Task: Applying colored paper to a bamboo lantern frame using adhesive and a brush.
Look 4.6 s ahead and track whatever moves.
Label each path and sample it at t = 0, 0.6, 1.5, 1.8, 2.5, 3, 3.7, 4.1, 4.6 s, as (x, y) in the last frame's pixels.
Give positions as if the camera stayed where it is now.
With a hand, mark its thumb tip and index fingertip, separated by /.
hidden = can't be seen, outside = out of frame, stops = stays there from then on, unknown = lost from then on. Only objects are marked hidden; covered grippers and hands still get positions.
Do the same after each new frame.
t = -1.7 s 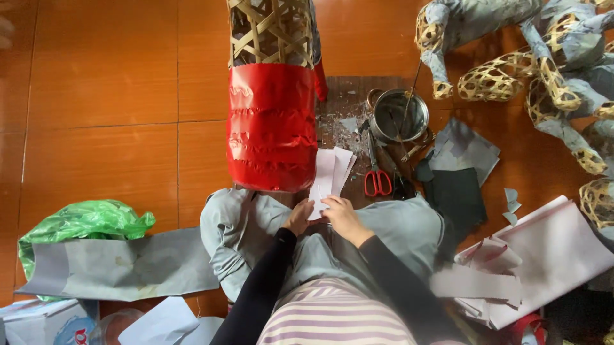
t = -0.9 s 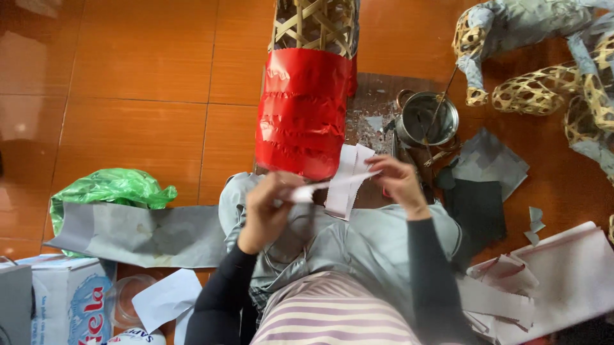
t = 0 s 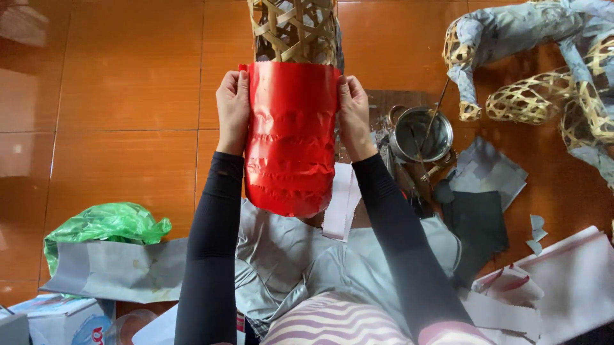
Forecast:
bamboo horse lantern frame with red paper: (292, 101) (288, 97) (286, 105) (291, 114) stops
red paper strip with white back: hidden hidden hidden hidden (343, 199) (340, 213) (353, 197) (341, 191) (337, 196)
thin wooden glue brush: (420, 153) (420, 153) (420, 153) (420, 153) (420, 153) (405, 157) (446, 152) (417, 155) (345, 182)
left hand: (243, 71)/(252, 81) (249, 71)/(253, 72) (228, 78)/(254, 71) (206, 125)/(212, 119) (333, 220)/(337, 222) (326, 225)/(330, 227) (354, 201)/(349, 180) (337, 208)/(340, 201) (333, 220)/(340, 217)
right hand: (343, 78)/(336, 89) (336, 82)/(309, 80) (332, 91)/(325, 66) (324, 164)/(327, 159) (331, 237)/(332, 222) (403, 176)/(411, 163) (460, 143)/(453, 140) (428, 167)/(423, 162) (366, 209)/(360, 193)

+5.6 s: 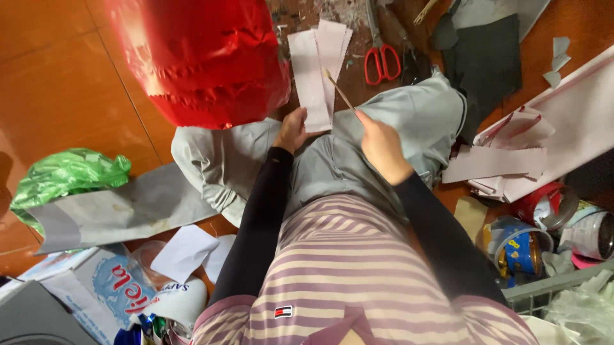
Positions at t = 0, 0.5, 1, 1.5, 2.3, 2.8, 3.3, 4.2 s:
bamboo horse lantern frame with red paper: (201, 53) (201, 53) (201, 53) (201, 53) (201, 53) (201, 53) outside (169, 83)
red paper strip with white back: (309, 81) (306, 83) (311, 86) (331, 90) (257, 70) outside outside (168, 50)
thin wooden glue brush: (341, 93) (368, 28) hidden hidden outside stops
left hand: (306, 107)/(320, 104) (303, 109)/(313, 107) (309, 112)/(320, 106) (311, 104)/(322, 98) (182, 96)/(180, 74) outside outside (127, 21)/outside
right hand: (368, 130)/(357, 110) (368, 59)/(364, 37) outside (359, 109)/(335, 91) (343, 54)/(340, 49) outside outside (219, 6)/outside

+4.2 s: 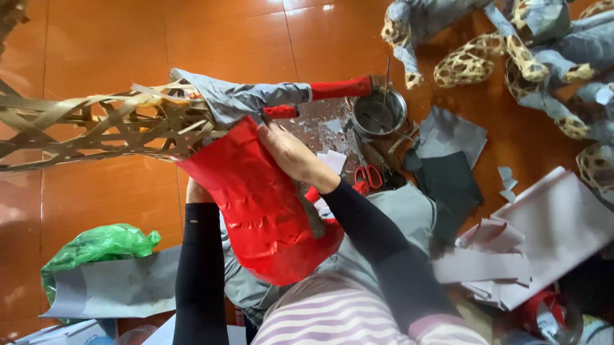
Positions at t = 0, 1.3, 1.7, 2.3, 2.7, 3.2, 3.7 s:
bamboo horse lantern frame with red paper: (230, 163) (297, 137) (307, 131) (262, 101) (288, 74) (284, 73) (282, 86)
left hand: (201, 141)/(217, 128) (199, 129)/(220, 111) (282, 121)/(281, 128) (261, 137)/(251, 126) (270, 141)/(261, 128) (264, 149)/(259, 140) (262, 152)/(257, 139)

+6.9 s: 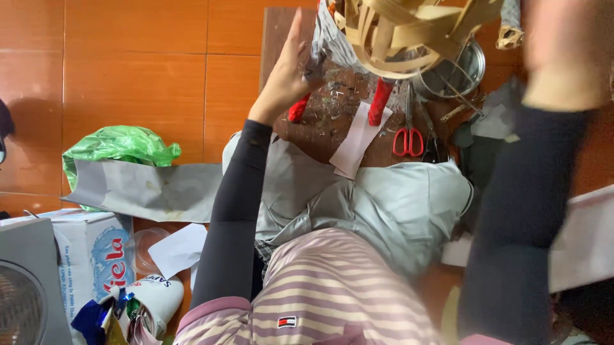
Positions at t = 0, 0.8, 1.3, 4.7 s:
bamboo horse lantern frame with red paper: (384, 34) (378, 9) stops
thin wooden glue brush: (460, 96) (445, 102) (440, 104) (437, 124)
left hand: (325, 80)/(296, 18) (295, 102)/(285, 71) (341, 175)/(334, 161) unknown

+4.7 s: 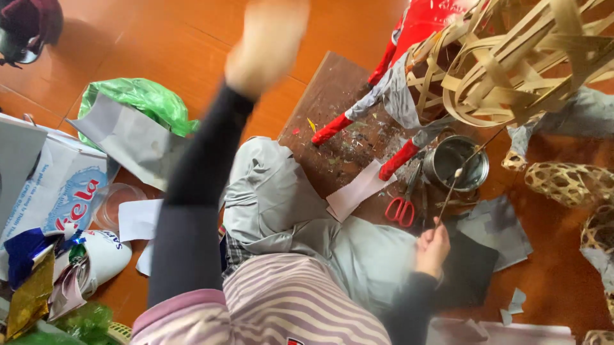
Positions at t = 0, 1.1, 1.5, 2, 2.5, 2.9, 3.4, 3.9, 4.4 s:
red paper strip with white back: hidden (351, 192) (344, 181) (342, 181) (343, 175) (345, 179) (353, 182) (362, 124) (366, 135)
thin wooden glue brush: (448, 196) (376, 201) (361, 180) (364, 167) (352, 221) (445, 204) hidden hidden hidden
right hand: (443, 225)/(436, 220) (382, 236)/(377, 229) (370, 205)/(368, 193) (368, 200)/(368, 185) (362, 252)/(361, 242) (445, 238)/(446, 229) (352, 181)/(346, 170) (378, 130)/(380, 122) (376, 133)/(372, 130)

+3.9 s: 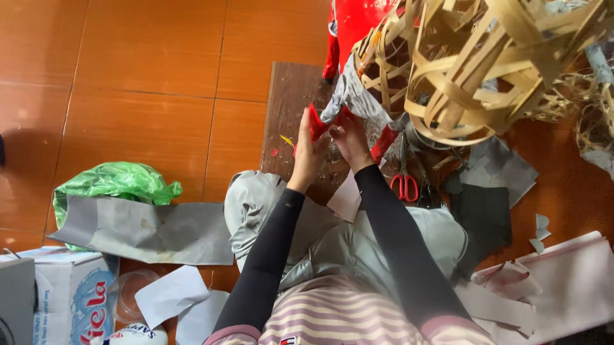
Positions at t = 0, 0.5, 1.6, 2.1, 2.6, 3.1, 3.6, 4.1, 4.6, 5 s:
red paper strip with white back: (321, 123) (330, 131) (322, 137) (345, 130) (329, 126) (331, 128) (329, 121) stops
left hand: (326, 136)/(309, 110) (333, 135)/(322, 121) (323, 159)/(324, 150) (343, 132)/(328, 116) (336, 127)/(331, 121) (342, 132)/(336, 111) (325, 128)/(323, 110) (322, 131)/(323, 118) (324, 135)/(320, 121) (333, 123)/(321, 94)
right hand: (339, 121)/(339, 112) (339, 125)/(334, 123) (322, 144)/(333, 129) (349, 131)/(342, 130) (331, 137)/(340, 120) (327, 127)/(329, 116) (325, 122)/(326, 118) (326, 123)/(327, 115) (328, 119)/(328, 107) (333, 117)/(326, 107)

